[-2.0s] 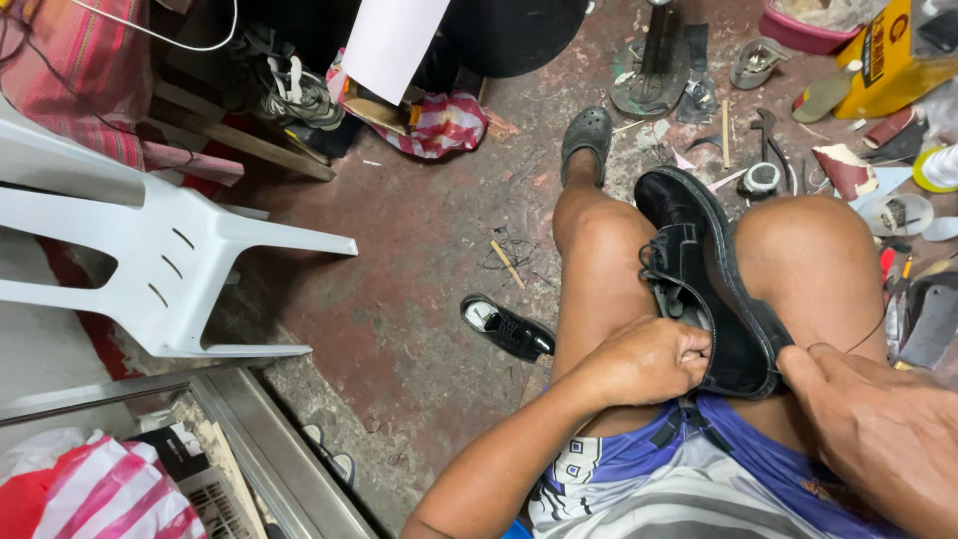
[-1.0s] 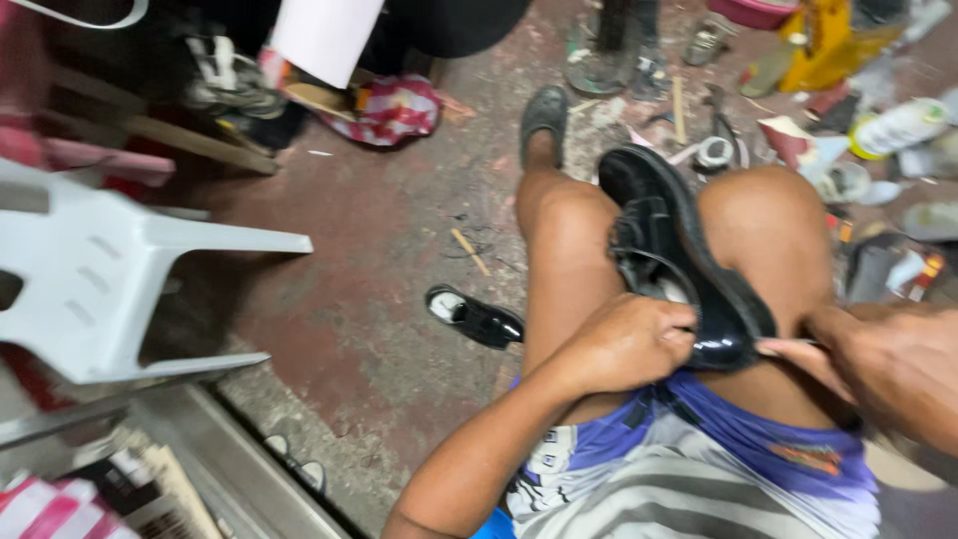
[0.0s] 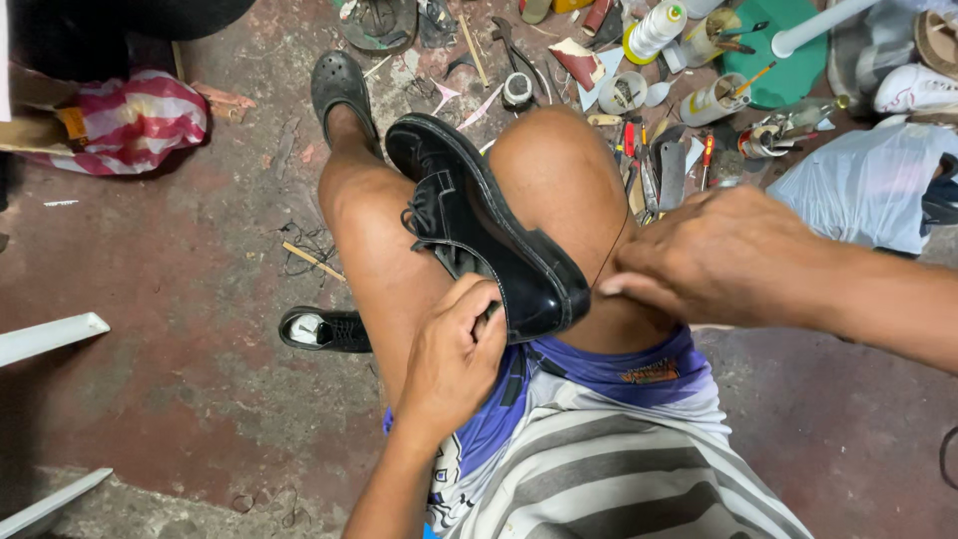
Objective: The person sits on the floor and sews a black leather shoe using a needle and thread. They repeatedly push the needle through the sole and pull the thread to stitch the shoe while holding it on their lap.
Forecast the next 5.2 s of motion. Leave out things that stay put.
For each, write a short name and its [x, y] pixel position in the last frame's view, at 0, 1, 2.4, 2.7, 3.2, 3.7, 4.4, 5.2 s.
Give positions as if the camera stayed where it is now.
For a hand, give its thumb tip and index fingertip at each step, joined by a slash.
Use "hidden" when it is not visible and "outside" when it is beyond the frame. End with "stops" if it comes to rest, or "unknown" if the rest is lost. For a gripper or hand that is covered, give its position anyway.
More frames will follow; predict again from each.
black leather shoe: [482, 229] [487, 212] [490, 210] [489, 213] [485, 223] [479, 228] [487, 228] [488, 232]
stitching awl needle: [623, 269] [607, 344] [645, 272] [620, 323] [599, 315] [614, 344] [646, 318] [613, 308]
black sewing thread: [614, 247] [627, 233] [598, 236] [612, 218] [615, 222] [606, 222] [608, 227] [623, 227]
left hand: [500, 307]/[505, 293] [548, 318]/[544, 309] [604, 345]/[529, 242] [515, 335]/[502, 293] [502, 322]/[489, 333] [498, 318]/[482, 334] [500, 318]/[480, 337] [463, 322]/[469, 308]
right hand: [615, 297]/[646, 271] [607, 371]/[617, 321] [715, 284]/[657, 236] [614, 353]/[576, 272] [560, 364]/[554, 277] [661, 364]/[634, 330] [597, 374]/[597, 283] [555, 350]/[567, 285]

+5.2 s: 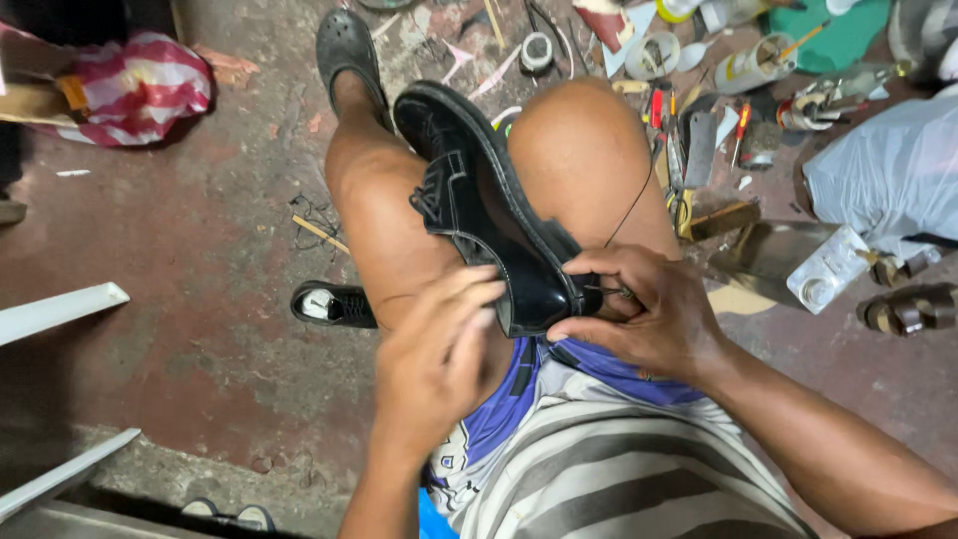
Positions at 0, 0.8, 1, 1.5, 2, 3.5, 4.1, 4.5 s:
black leather shoe: [489, 213] [488, 215] [486, 218] [491, 212] [464, 203] [467, 179] [455, 170] [450, 164]
stitching awl needle: [620, 292] [625, 290] [626, 287] [627, 292] [621, 275] [585, 286] hidden hidden
black sewing thread: [633, 207] [632, 196] [628, 195] [649, 207] [603, 179] [646, 241] [637, 234] [632, 229]
left hand: [463, 311]/[469, 296] [507, 301]/[486, 314] [511, 300]/[493, 318] [527, 299]/[538, 279] [508, 303]/[491, 312] [536, 299]/[526, 295] [547, 295]/[528, 300] [536, 290]/[528, 290]
right hand: [559, 334]/[572, 268] [568, 332]/[567, 272] [587, 341]/[573, 235] [607, 330]/[605, 264] [582, 290]/[602, 308] [625, 301]/[602, 276] [628, 329]/[596, 283] [602, 318]/[572, 289]

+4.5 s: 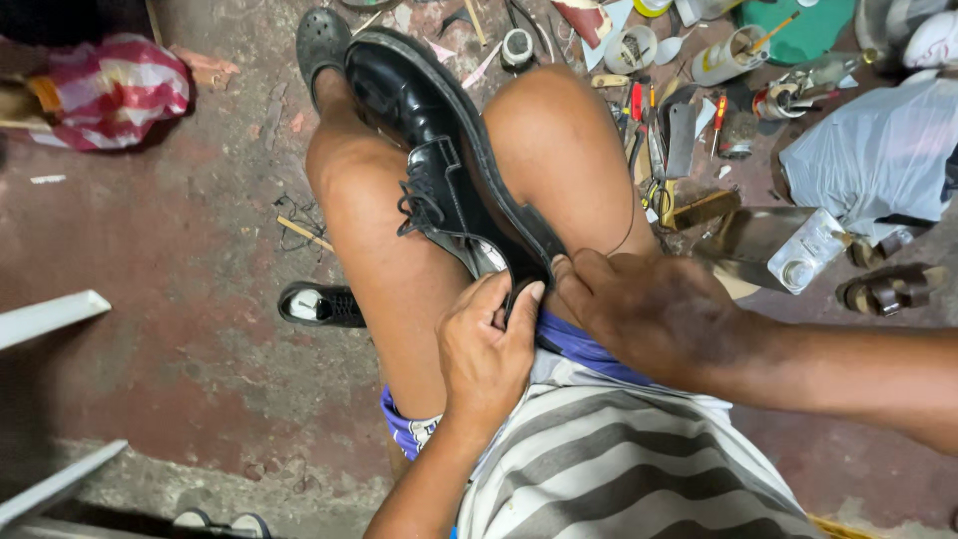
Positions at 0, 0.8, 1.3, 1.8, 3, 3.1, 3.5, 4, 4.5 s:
black leather shoe: [452, 165] [464, 173] [461, 163] [474, 174] [467, 180] [471, 180] [460, 190] [463, 188] [458, 179]
stitching awl needle: hidden [578, 279] [555, 274] [601, 273] [617, 279] [608, 287] [572, 292] [582, 290] [592, 288]
black sewing thread: [627, 232] [630, 199] [622, 203] [639, 197] [380, 326] [633, 192] [623, 195] [621, 203] [620, 218]
left hand: [536, 290]/[527, 290] [541, 298]/[516, 316] [532, 289]/[517, 299] [438, 324]/[442, 310] [491, 340]/[496, 340] [465, 318]/[483, 327] [511, 299]/[496, 308] [511, 308]/[496, 318] [528, 307]/[521, 307]
right hand: [599, 318]/[570, 289] [604, 288]/[600, 280] [562, 286]/[577, 277] [587, 284]/[596, 274] [605, 292]/[597, 282] [595, 297]/[592, 284] [604, 307]/[597, 297] [587, 322]/[603, 302] [575, 315]/[629, 285]

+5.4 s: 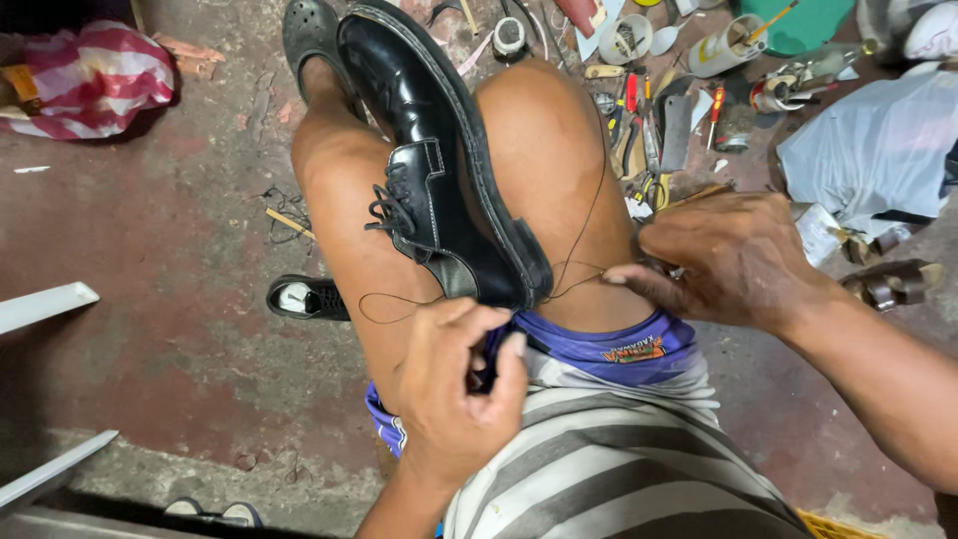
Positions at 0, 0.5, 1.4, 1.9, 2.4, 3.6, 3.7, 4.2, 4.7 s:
black leather shoe: [440, 165] [446, 159] [445, 164] [450, 154] [458, 170] [457, 177] [465, 174] [454, 168] [444, 176]
stitching awl needle: [636, 265] [710, 209] [851, 102] [581, 310] [574, 295] [641, 300] [613, 280] [662, 262] [543, 259]
black sewing thread: [576, 247] [600, 216] [600, 249] [638, 226] [625, 237] [620, 242] [390, 285] [387, 274] [388, 287]
left hand: [511, 336]/[495, 312] [533, 303]/[534, 290] [584, 340]/[513, 237] [533, 326]/[516, 269] [491, 303]/[452, 330] [500, 299]/[489, 308] [501, 292]/[483, 309] [505, 297]/[498, 289] [514, 304]/[501, 312]
right hand: [613, 275]/[686, 264] [582, 341]/[578, 283] [781, 101]/[794, 85] [604, 307]/[575, 263] [531, 337]/[545, 257] [624, 351]/[612, 229] [601, 340]/[600, 232] [630, 273]/[638, 286] [501, 260]/[534, 273]

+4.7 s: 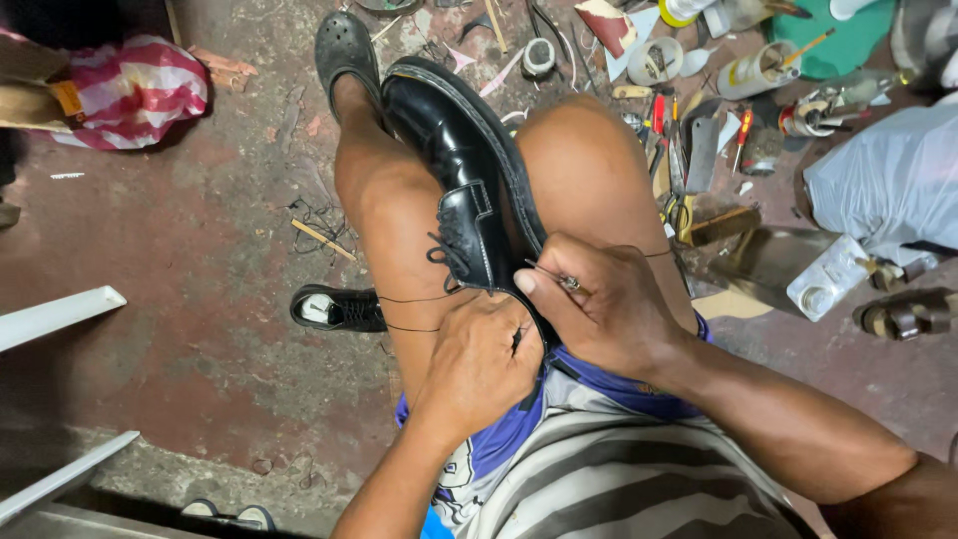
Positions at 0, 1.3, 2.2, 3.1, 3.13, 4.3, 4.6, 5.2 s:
black leather shoe: [472, 195] [479, 188] [482, 184] [476, 179] [476, 181] [496, 224] [488, 213] [478, 207]
stitching awl needle: [566, 280] [581, 303] [580, 295] hidden hidden [621, 312] [585, 314] [616, 286]
black sewing thread: [412, 301] [417, 304] [417, 299] [421, 293] [420, 295] [603, 257] [655, 246] [620, 275]
left hand: [535, 322]/[521, 330] [535, 314]/[513, 346] [534, 310]/[518, 348] [540, 315]/[506, 350] [540, 315]/[506, 350] [490, 330]/[505, 335] [520, 325]/[509, 327] [521, 329]/[508, 337]
right hand: [525, 280]/[557, 293] [640, 344]/[600, 295] [630, 315]/[584, 293] [570, 315]/[577, 302] [570, 315]/[577, 302] [596, 327]/[603, 313] [599, 326]/[608, 314] [608, 320]/[622, 300]

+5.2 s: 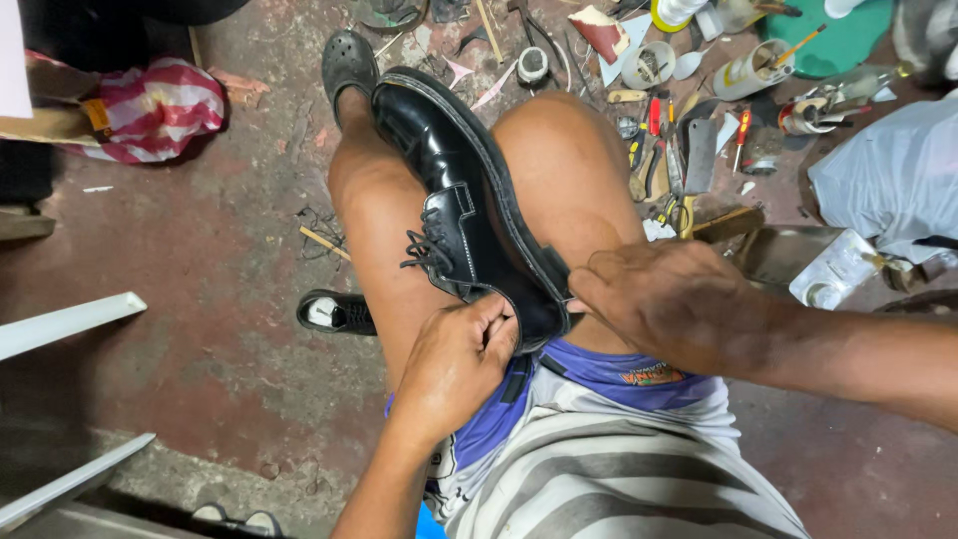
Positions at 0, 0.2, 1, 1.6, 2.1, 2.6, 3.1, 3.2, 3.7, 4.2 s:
black leather shoe: [470, 210] [470, 213] [463, 189] [449, 197] [473, 199] [479, 187] [478, 204] [473, 193] [476, 203] [475, 204]
stitching awl needle: [602, 282] [614, 272] [647, 303] [638, 300] [886, 22] [582, 321] [582, 309] [578, 306] [587, 301] [600, 278]
black sewing thread: [611, 274] [600, 285] [607, 289] [569, 325] [607, 248] [622, 231] [617, 231] [616, 225] [617, 225] [632, 207]
left hand: [512, 325]/[500, 333] [511, 324]/[503, 326] [573, 319]/[569, 303] [559, 339]/[531, 263] [591, 340]/[520, 244] [548, 336]/[521, 279] [501, 321]/[472, 353] [469, 326]/[430, 367] [468, 329]/[468, 305] [513, 311]/[489, 326]
right hand: [594, 315]/[606, 295] [594, 305]/[657, 269] [618, 328]/[654, 296] [602, 327]/[605, 314] [837, 85]/[855, 78] [604, 328]/[576, 292] [538, 354]/[545, 271] [532, 345]/[541, 271] [544, 346]/[549, 267] [598, 336]/[589, 240]

